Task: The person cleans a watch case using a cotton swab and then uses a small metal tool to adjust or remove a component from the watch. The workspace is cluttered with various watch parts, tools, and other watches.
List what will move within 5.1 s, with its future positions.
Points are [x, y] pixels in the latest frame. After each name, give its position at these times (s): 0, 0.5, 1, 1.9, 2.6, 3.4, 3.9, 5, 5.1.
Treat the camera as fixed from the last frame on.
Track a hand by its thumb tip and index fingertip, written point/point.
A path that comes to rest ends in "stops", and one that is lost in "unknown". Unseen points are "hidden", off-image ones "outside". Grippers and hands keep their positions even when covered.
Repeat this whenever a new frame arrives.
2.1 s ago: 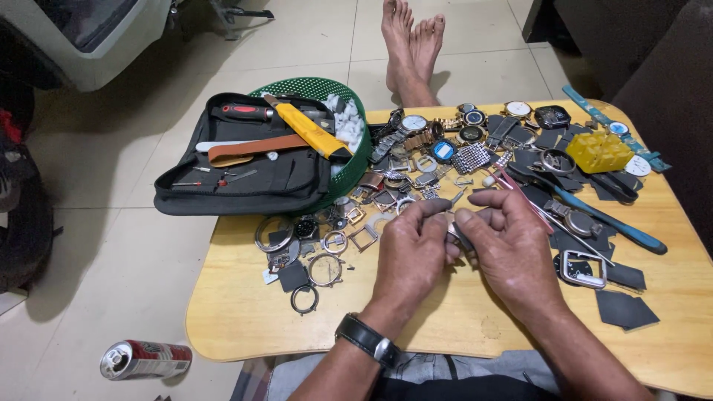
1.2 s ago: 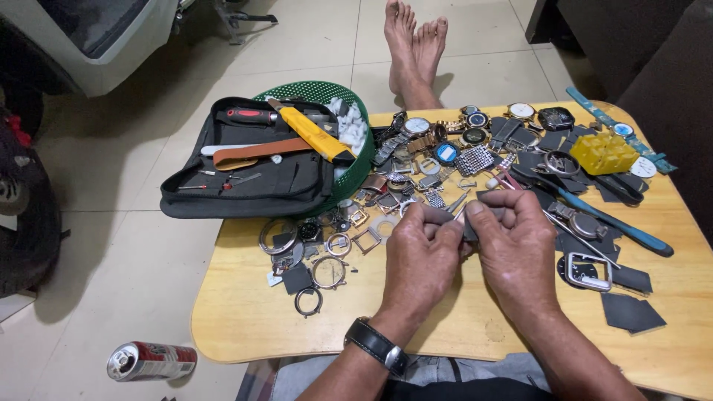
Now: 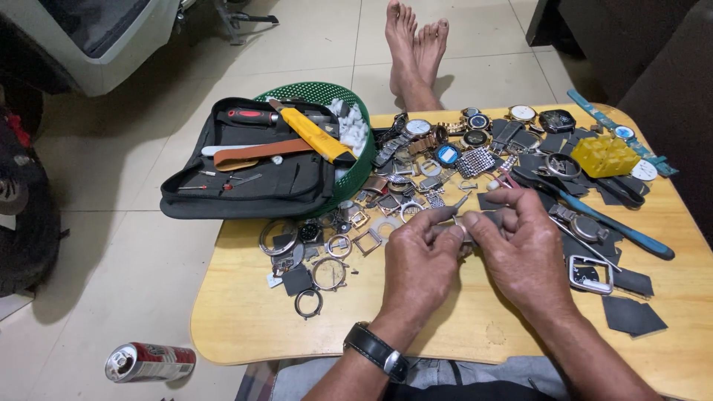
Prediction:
small dark sandpaper piece: [486, 219] [478, 228] [473, 233] [480, 222] [478, 238] [478, 229] [476, 223] [482, 212] [483, 218]

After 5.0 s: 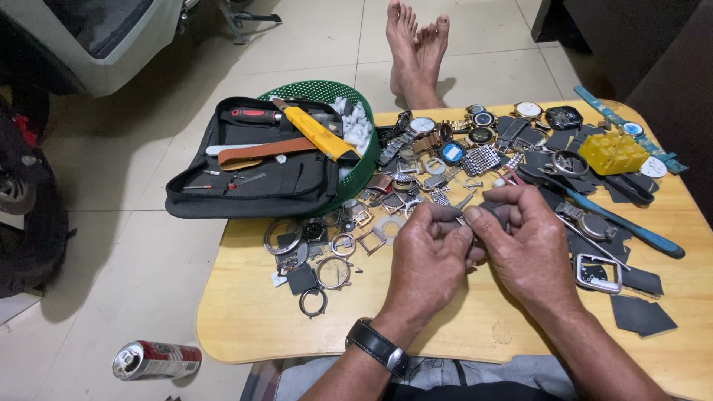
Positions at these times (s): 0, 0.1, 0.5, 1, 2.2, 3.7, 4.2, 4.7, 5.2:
small dark sandpaper piece: [487, 212] [488, 218] [490, 216] [484, 217] [490, 208] [468, 214] [466, 228] [473, 219] [473, 224]
left hand: [469, 235]/[463, 218] [465, 234]/[460, 213] [466, 235]/[461, 216] [456, 233]/[442, 205] [457, 232]/[457, 216] [441, 215]/[444, 198] [434, 213]/[435, 198] [442, 215]/[442, 196] [447, 215]/[451, 198]
right hand: [474, 218]/[490, 197] [476, 223]/[489, 197] [475, 220]/[488, 195] [473, 223]/[483, 199] [491, 213]/[494, 194] [464, 219]/[465, 198] [456, 237]/[457, 214] [470, 220]/[477, 198] [469, 220]/[479, 198]

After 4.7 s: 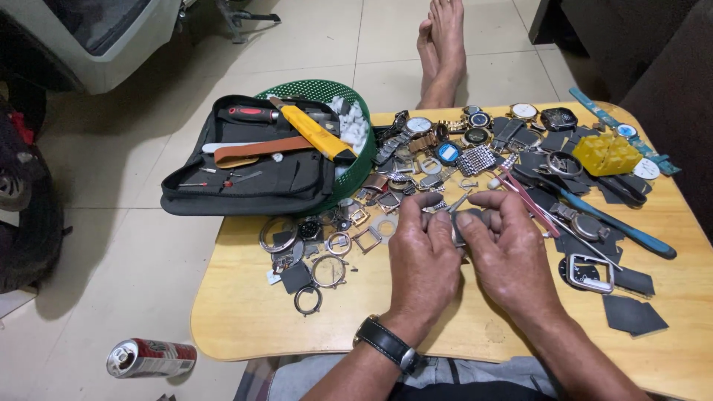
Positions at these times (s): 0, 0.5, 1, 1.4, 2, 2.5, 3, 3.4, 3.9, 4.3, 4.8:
rectangular metal watch case: [457, 229] [459, 236] [457, 239] [454, 238] [460, 237] [466, 236] [457, 219] [474, 222] [463, 219] stops
small dark sandpaper piece: [469, 219] [469, 224] [471, 231] [466, 228] [469, 227] [484, 213] [477, 219] [495, 206] [475, 217] [483, 215] [488, 213]
left hand: [438, 215]/[438, 196] [443, 215]/[447, 199] [437, 218]/[437, 199] [433, 214]/[434, 197] [433, 216]/[432, 198] [446, 220]/[451, 204] [448, 220]/[453, 196] [469, 219]/[471, 218] [458, 210]/[459, 212] [458, 215]/[467, 213] [455, 216]/[464, 213]
right hand: [465, 220]/[473, 199] [465, 220]/[475, 199] [461, 231]/[473, 203] [458, 226]/[471, 205] [452, 235]/[468, 206] [481, 213]/[489, 192] [469, 220]/[485, 208] [488, 206]/[499, 196] [474, 208]/[479, 197] [475, 214]/[485, 195] [471, 213]/[488, 192]

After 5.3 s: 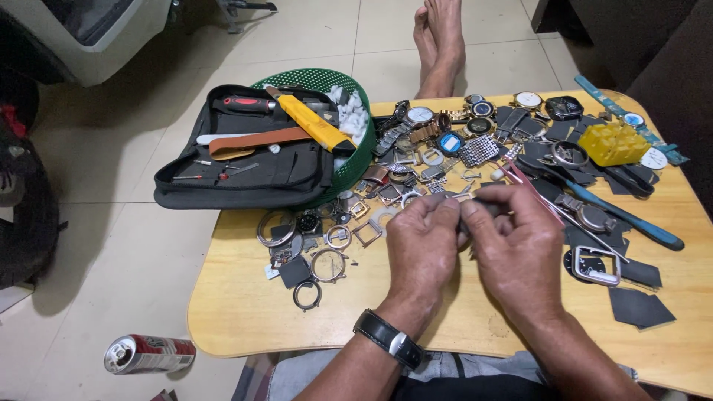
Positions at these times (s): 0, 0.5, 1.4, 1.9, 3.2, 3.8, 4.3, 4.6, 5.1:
rectangular metal watch case: [462, 208] [457, 209] [465, 221] [463, 227] [460, 219] [476, 219] [480, 229] stops
small dark sandpaper piece: [485, 209] [479, 208] [474, 204] [470, 209] [471, 211] [486, 205] [489, 205] [488, 204] [494, 202]
left hand: [450, 201]/[455, 201] [443, 205]/[447, 203] [447, 214]/[458, 210] [446, 205]/[454, 210] [453, 210]/[456, 208] [460, 215]/[470, 197] [468, 222]/[473, 224] stops
right hand: [471, 205]/[480, 192] [482, 196]/[494, 185] [482, 196]/[491, 188] [470, 204]/[480, 191] [471, 216]/[471, 194] [482, 193]/[487, 183] [485, 200]/[489, 187] stops

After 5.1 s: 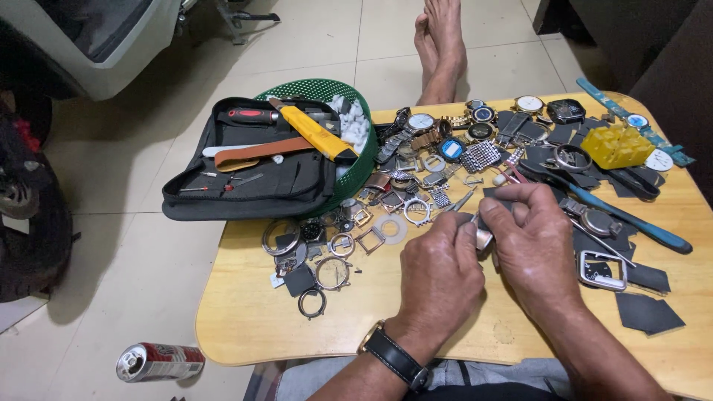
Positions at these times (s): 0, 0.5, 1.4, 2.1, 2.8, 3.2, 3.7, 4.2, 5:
rectangular metal watch case: [481, 235] [477, 235] [475, 233] [472, 233] [467, 229] [470, 225] [476, 233] [483, 236] [467, 232]
small dark sandpaper piece: [496, 209] [493, 209] [486, 214] [486, 221] [489, 217] [490, 207] [487, 213] [495, 209] [490, 213]
left hand: [469, 228]/[475, 230] [464, 227]/[468, 225] [465, 228]/[467, 222] [463, 227]/[464, 218] [455, 224]/[458, 214] [461, 224]/[462, 215] [468, 230]/[470, 214] [473, 242]/[475, 220] [460, 234]/[458, 212]
right hand: [486, 209]/[495, 194] [480, 215]/[489, 191] [482, 212]/[489, 195] [482, 215]/[487, 199] [482, 217]/[503, 194] [480, 207]/[498, 200] [483, 211]/[488, 195] [489, 205]/[499, 197] [478, 221]/[479, 198]

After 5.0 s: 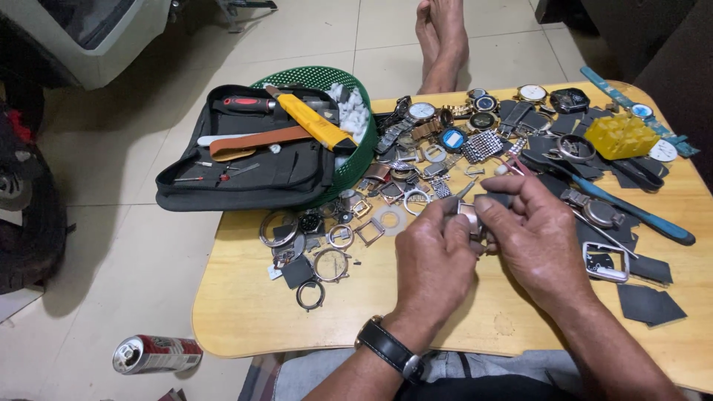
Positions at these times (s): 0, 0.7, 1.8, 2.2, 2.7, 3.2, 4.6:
rectangular metal watch case: [470, 222] [481, 227] [484, 229] [479, 227] [477, 225] [481, 219] [474, 221]
left hand: [463, 224]/[461, 201] [471, 231]/[482, 221] [473, 230]/[486, 218] [469, 228]/[481, 210] [467, 223]/[473, 211] [476, 230]/[464, 194] [462, 212]/[464, 210]
right hand: [482, 211]/[483, 187] [484, 206]/[489, 180] [489, 198]/[497, 181] [482, 205]/[494, 180] [485, 214]/[492, 179] [486, 196]/[498, 179] [482, 213]/[494, 185]

